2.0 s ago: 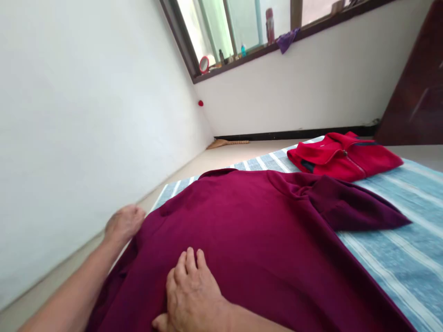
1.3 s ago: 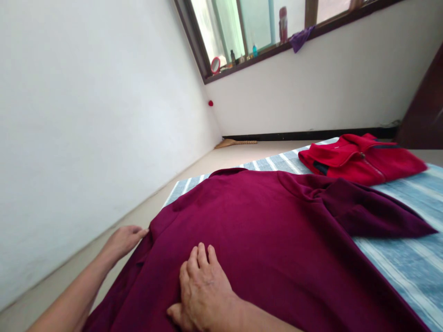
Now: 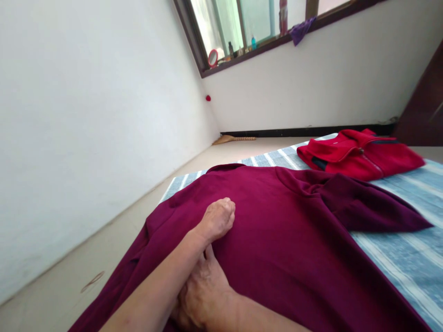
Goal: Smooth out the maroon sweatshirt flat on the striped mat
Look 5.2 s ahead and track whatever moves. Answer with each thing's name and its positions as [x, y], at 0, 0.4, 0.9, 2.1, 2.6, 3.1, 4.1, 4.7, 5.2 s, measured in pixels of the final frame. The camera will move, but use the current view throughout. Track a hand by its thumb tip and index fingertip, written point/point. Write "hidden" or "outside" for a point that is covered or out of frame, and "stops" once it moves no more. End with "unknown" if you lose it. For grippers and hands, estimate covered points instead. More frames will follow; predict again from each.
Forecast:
left hand: [233, 213]/[233, 217] [227, 202]/[227, 208] [229, 201]/[229, 206] [193, 196]/[192, 202] unknown
right hand: [164, 301]/[163, 267] [166, 301]/[164, 260] [165, 303]/[164, 259] [160, 309]/[181, 256] [159, 312]/[180, 261] [162, 314]/[181, 264] [170, 311]/[187, 266] [164, 313]/[182, 265] [160, 313]/[175, 259]

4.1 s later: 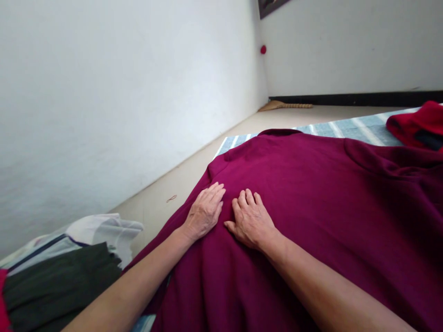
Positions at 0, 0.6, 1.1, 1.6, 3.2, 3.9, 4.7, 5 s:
left hand: [221, 203]/[228, 191] [217, 250]/[222, 218] [259, 165]/[255, 155] [257, 155]/[248, 149] [246, 153]/[238, 150] [262, 149]/[254, 141] stops
right hand: [225, 222]/[235, 200] [221, 221]/[231, 198] [218, 220]/[227, 192] [220, 219]/[228, 195] [218, 216]/[230, 190] [223, 216]/[228, 190] [228, 224]/[227, 194] [227, 228]/[225, 195]

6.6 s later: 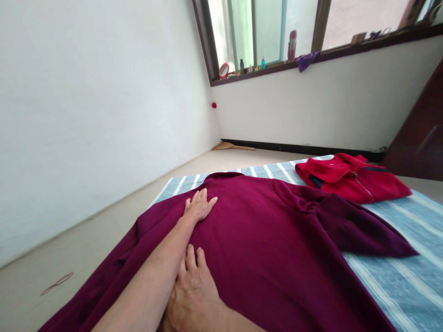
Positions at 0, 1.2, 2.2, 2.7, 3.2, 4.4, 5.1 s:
left hand: [215, 197]/[207, 190] [215, 198]/[207, 192] [216, 197]/[205, 192] [213, 195]/[205, 193] [201, 201]/[192, 196] [202, 209]/[192, 203] [200, 221]/[189, 213]
right hand: [161, 323]/[165, 265] [159, 324]/[163, 268] outside/[162, 268] [160, 325]/[163, 268] [144, 320]/[170, 265] [141, 322]/[168, 265] [150, 316]/[162, 267]

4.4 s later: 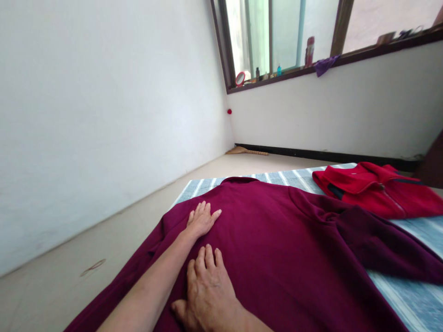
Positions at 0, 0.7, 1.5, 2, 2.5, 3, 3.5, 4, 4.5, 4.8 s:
left hand: [219, 210]/[209, 204] [217, 221]/[207, 213] unknown
right hand: [169, 306]/[190, 259] [176, 302]/[185, 260] [173, 306]/[185, 265] [206, 264]/[205, 248] [204, 263]/[218, 237] [209, 262]/[218, 235] [224, 243]/[233, 224] [222, 245]/[234, 226] unknown

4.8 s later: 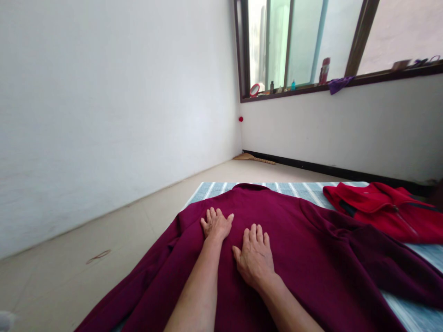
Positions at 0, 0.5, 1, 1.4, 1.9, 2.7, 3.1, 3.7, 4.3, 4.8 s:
left hand: [230, 214]/[217, 210] [245, 217]/[235, 208] [249, 213]/[240, 205] [261, 214]/[255, 206] [280, 218]/[274, 205] [266, 211]/[270, 202] [263, 205]/[266, 199] [268, 208]/[269, 203] [269, 210]/[265, 202] [273, 214]/[273, 208]

